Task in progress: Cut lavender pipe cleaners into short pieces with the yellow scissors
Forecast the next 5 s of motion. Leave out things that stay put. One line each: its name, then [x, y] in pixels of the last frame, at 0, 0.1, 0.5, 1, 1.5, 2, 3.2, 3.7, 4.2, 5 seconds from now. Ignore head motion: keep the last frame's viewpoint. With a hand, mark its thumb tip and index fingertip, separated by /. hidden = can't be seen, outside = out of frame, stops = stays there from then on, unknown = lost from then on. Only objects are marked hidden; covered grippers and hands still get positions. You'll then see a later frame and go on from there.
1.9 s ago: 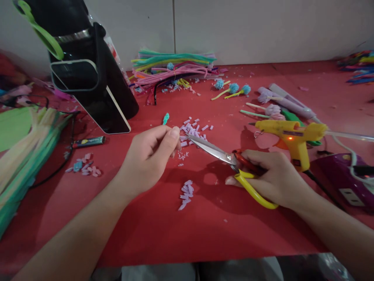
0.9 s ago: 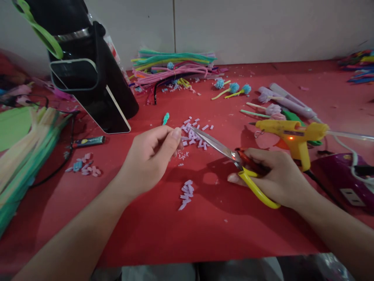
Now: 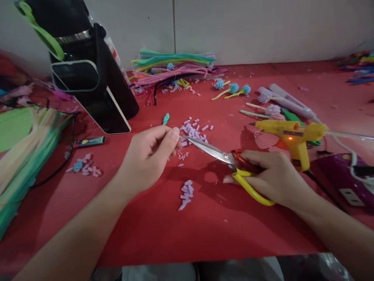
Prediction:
yellow-handled scissors: [233, 160] [233, 159] [234, 159] [242, 150] [249, 153] [260, 151] [277, 144] [277, 147] [292, 151] [334, 222]
short lavender pipe cleaner piece: [181, 138] [182, 138] [189, 177] [190, 178] [190, 178] [190, 178] hidden hidden hidden hidden
short lavender pipe cleaner piece: hidden hidden hidden hidden hidden hidden [216, 141] [211, 141] [243, 172] [272, 232]
left hand: [139, 127]/[139, 146] [139, 126]/[138, 147] [153, 166]/[141, 182] [144, 144]/[143, 149] [151, 139]/[149, 136] [151, 137]/[147, 134] [133, 129]/[132, 137] [126, 126]/[125, 133] [142, 155]/[139, 161] [174, 208]/[171, 216]
right hand: [186, 174]/[213, 170] [185, 173]/[215, 170] [186, 172]/[217, 168] [187, 164]/[215, 162] [186, 163]/[212, 160] [187, 156]/[214, 157] [189, 136]/[190, 129] [186, 137]/[186, 128] [193, 137]/[191, 127] [186, 224]/[200, 201]

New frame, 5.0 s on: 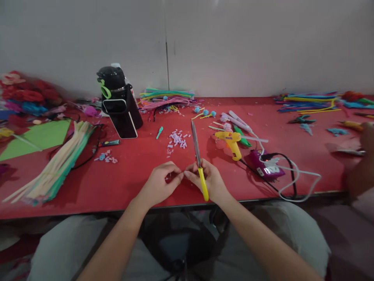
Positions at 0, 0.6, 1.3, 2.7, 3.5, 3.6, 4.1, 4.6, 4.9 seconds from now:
yellow-handled scissors: [199, 163] [198, 164] [196, 164] [190, 150] [189, 155] [186, 156] [182, 158] stops
short lavender pipe cleaner piece: [183, 173] [181, 175] [169, 159] [171, 128] [158, 144] stops
left hand: [144, 169]/[142, 174] [144, 171]/[143, 178] [129, 156]/[129, 161] [133, 123]/[131, 130] [121, 138]/[120, 148] [122, 137]/[121, 148] [124, 140]/[123, 148] stops
right hand: [146, 170]/[158, 167] [147, 171]/[158, 168] [147, 170]/[161, 172] [155, 151]/[161, 157] [153, 161]/[169, 162] [153, 162]/[169, 162] stops

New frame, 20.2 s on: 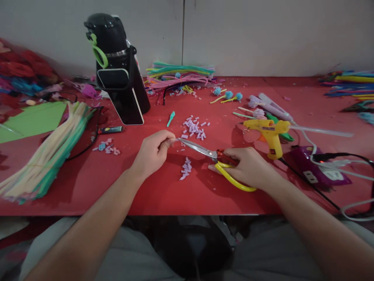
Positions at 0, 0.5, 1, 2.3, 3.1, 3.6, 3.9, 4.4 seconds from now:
yellow-handled scissors: [214, 156] [215, 156] [215, 157] [222, 149] [227, 150] [225, 149] [225, 150] [219, 156]
short lavender pipe cleaner piece: [177, 140] [177, 141] [177, 141] [186, 158] [191, 160] stops
short lavender pipe cleaner piece: hidden hidden hidden [188, 137] [188, 137] [187, 136] [184, 132] [178, 135]
left hand: [135, 134]/[136, 140] [135, 134]/[135, 140] [133, 135]/[135, 141] [141, 151]/[145, 155] [142, 130]/[143, 128] [144, 129]/[143, 129] [140, 123]/[140, 125] [137, 131]/[133, 128]
right hand: [173, 163]/[199, 161] [173, 163]/[198, 161] [173, 164]/[198, 161] [175, 155]/[203, 157] [175, 152]/[202, 155] [175, 153]/[202, 155] [175, 153]/[201, 156] [172, 162]/[196, 160]

